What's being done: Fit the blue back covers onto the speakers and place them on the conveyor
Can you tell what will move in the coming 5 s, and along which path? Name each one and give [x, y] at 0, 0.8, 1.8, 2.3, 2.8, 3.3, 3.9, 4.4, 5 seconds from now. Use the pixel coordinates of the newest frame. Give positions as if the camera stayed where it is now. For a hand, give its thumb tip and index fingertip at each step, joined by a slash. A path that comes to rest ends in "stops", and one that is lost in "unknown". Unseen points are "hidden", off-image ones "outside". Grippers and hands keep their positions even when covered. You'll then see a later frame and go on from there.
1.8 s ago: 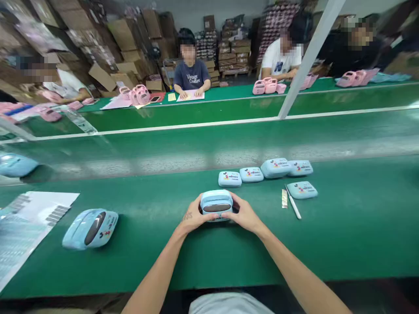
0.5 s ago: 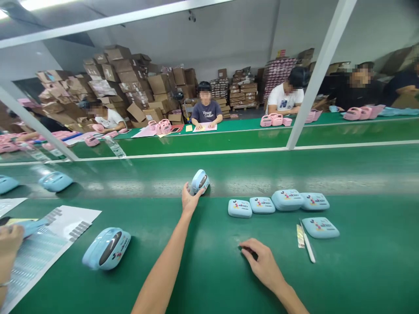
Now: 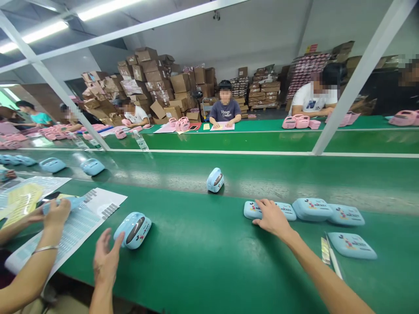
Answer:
blue speaker with handle: [133, 230] [218, 234] [219, 239] [220, 240] [231, 245] [237, 248] [249, 240] [252, 241] [254, 249]
blue Mickey cover: [143, 234] [216, 231] [219, 239] [220, 241] [235, 258] [237, 264] [260, 255] hidden hidden
left hand: [125, 231]/[114, 232] [200, 222]/[214, 215] [199, 230]/[213, 222] [202, 233]/[214, 224] [225, 259]/[225, 233] [227, 254]/[228, 231] [262, 261]/[238, 224] [269, 265]/[243, 227] [261, 271]/[253, 235]
right hand: [257, 220]/[255, 204] [256, 224]/[254, 203] [255, 227]/[244, 209] [256, 225]/[244, 209] [242, 255]/[234, 230] [238, 264]/[245, 227] [268, 246]/[248, 236] [269, 251]/[245, 236] [259, 263]/[264, 234]

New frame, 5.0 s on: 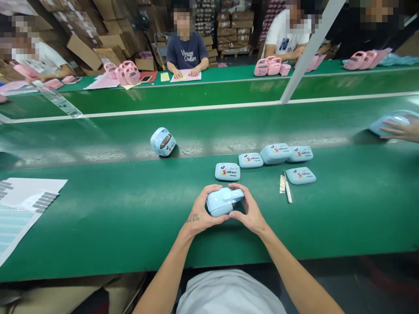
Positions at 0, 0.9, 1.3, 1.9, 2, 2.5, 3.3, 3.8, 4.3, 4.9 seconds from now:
blue speaker with handle: [223, 201] [224, 202] [229, 199] [241, 200] [241, 201] [244, 203] [244, 204] [244, 204] [244, 202] [245, 198]
blade with yellow wrap: [282, 184] [282, 184] [282, 184] [281, 177] [282, 177] [281, 178] [251, 212] [252, 211] [251, 212] [254, 207]
left hand: [229, 217]/[221, 190] [229, 215]/[223, 191] [233, 210]/[228, 187] [245, 215]/[242, 189] [246, 217]/[243, 190] [250, 220]/[245, 191] [252, 223]/[246, 193] [251, 221]/[247, 192] [251, 220]/[245, 190] [255, 214]/[250, 189]
right hand: [227, 212]/[231, 187] [226, 210]/[233, 193] [231, 205]/[237, 191] [283, 180]/[281, 176] [284, 181]/[282, 175] [284, 181]/[283, 179] [250, 215]/[243, 215] [253, 214]/[243, 215] [254, 212]/[241, 215] [250, 207]/[245, 210]

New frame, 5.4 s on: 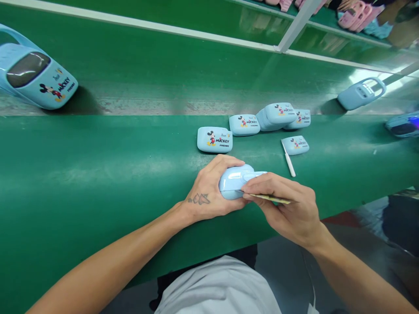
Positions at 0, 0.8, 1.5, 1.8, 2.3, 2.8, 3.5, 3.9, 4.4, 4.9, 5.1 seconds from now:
blade with yellow wrap: [270, 198] [285, 155] [272, 157] [263, 160] [259, 160] [266, 215] [256, 206] [253, 206] [304, 148] [253, 207] [251, 204]
right hand: [253, 193]/[246, 204] [271, 160]/[276, 152] [248, 192]/[246, 156] [265, 154]/[268, 152] [262, 167]/[262, 159] [250, 203]/[243, 208] [246, 198]/[233, 206] [250, 197]/[233, 208] [273, 161]/[281, 147] [248, 200]/[234, 209] [244, 194]/[230, 204]

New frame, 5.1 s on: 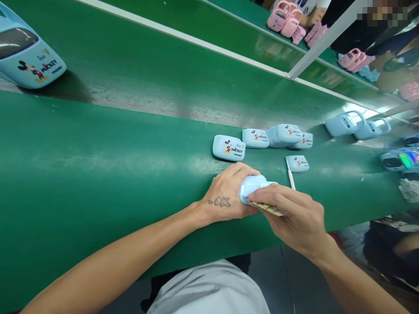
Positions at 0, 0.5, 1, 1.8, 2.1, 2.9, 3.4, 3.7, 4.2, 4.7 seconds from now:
blue speaker with handle: [253, 188] [255, 190] [254, 189] [250, 187] [238, 195] [227, 203] [229, 199] [234, 204] [236, 198] [256, 201]
blue Mickey cover: hidden hidden hidden [252, 176] [242, 187] [235, 188] [237, 190] [238, 184] [240, 184] [252, 194]
blade with yellow wrap: [267, 208] [268, 210] [322, 165] [269, 171] stops
left hand: [264, 207]/[260, 180] [261, 207]/[261, 183] [262, 208]/[259, 178] [262, 183]/[251, 159] [258, 195]/[252, 179] [236, 199]/[240, 192] [240, 202]/[245, 195] [243, 195]/[247, 191] [243, 197]/[250, 193] [263, 203]/[258, 175]
right hand: [262, 199]/[250, 207] [270, 203]/[250, 208] [293, 174]/[300, 165] [254, 185]/[255, 170] [255, 206]/[251, 198] [238, 206]/[239, 210] [237, 203]/[241, 211] [244, 202]/[242, 207] [241, 197]/[243, 206] [255, 218]/[265, 170]

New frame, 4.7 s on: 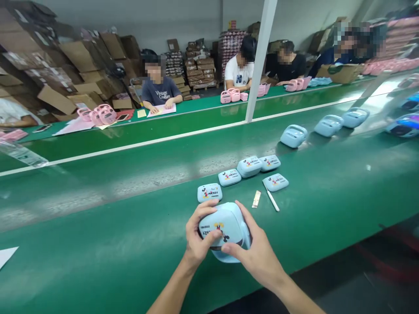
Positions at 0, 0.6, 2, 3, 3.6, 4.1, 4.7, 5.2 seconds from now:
blue speaker with handle: [223, 231] [223, 273] [182, 237] stops
blue Mickey cover: [218, 227] hidden [182, 238] [184, 245] stops
white-handled screwdriver: [272, 199] [272, 199] [199, 234] [200, 235] [202, 235] stops
left hand: [218, 231]/[216, 211] outside/[216, 237] [188, 260]/[190, 226] [187, 264]/[194, 231] [186, 263]/[192, 237] [183, 269]/[195, 230] [185, 260]/[194, 236] [184, 263]/[194, 238]
right hand: [224, 246]/[235, 203] [227, 302]/[212, 243] [204, 233]/[194, 233] [199, 235]/[198, 243] [196, 238]/[197, 246] [198, 236]/[196, 244] [201, 237]/[196, 241] [199, 240]/[196, 248]

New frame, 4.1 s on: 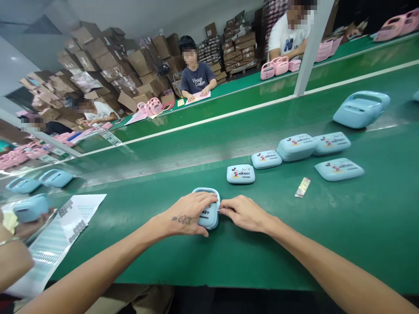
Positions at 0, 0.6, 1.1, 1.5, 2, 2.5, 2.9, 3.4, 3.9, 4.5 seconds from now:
blue speaker with handle: [207, 208] [206, 207] [206, 208] [205, 209] [207, 208] [199, 212] stops
blue Mickey cover: [208, 215] [206, 212] [208, 214] [207, 215] [209, 213] [188, 180] [190, 172] [180, 163] [181, 162] [203, 163]
white-handled screwdriver: [223, 208] [225, 208] [224, 209] [221, 211] [228, 209] [239, 234] stops
black mesh cloth: hidden hidden hidden hidden hidden [191, 210] [191, 210] [199, 182] [204, 154] [198, 153]
left hand: [205, 234]/[219, 203] [207, 227]/[217, 208] [206, 229]/[218, 211] [206, 229]/[216, 211] [207, 234]/[218, 205] [199, 186]/[196, 161] [181, 162]/[187, 158] [166, 159]/[171, 150] [170, 157]/[171, 154] [197, 150]/[204, 153]
right hand: [221, 209]/[219, 217] [224, 211]/[220, 214] [222, 212]/[219, 220] [221, 214]/[219, 223] [230, 207]/[231, 215] [222, 204]/[220, 177] [212, 221]/[205, 201] [210, 168]/[210, 176] [214, 146]/[214, 148] [211, 160]/[205, 164]

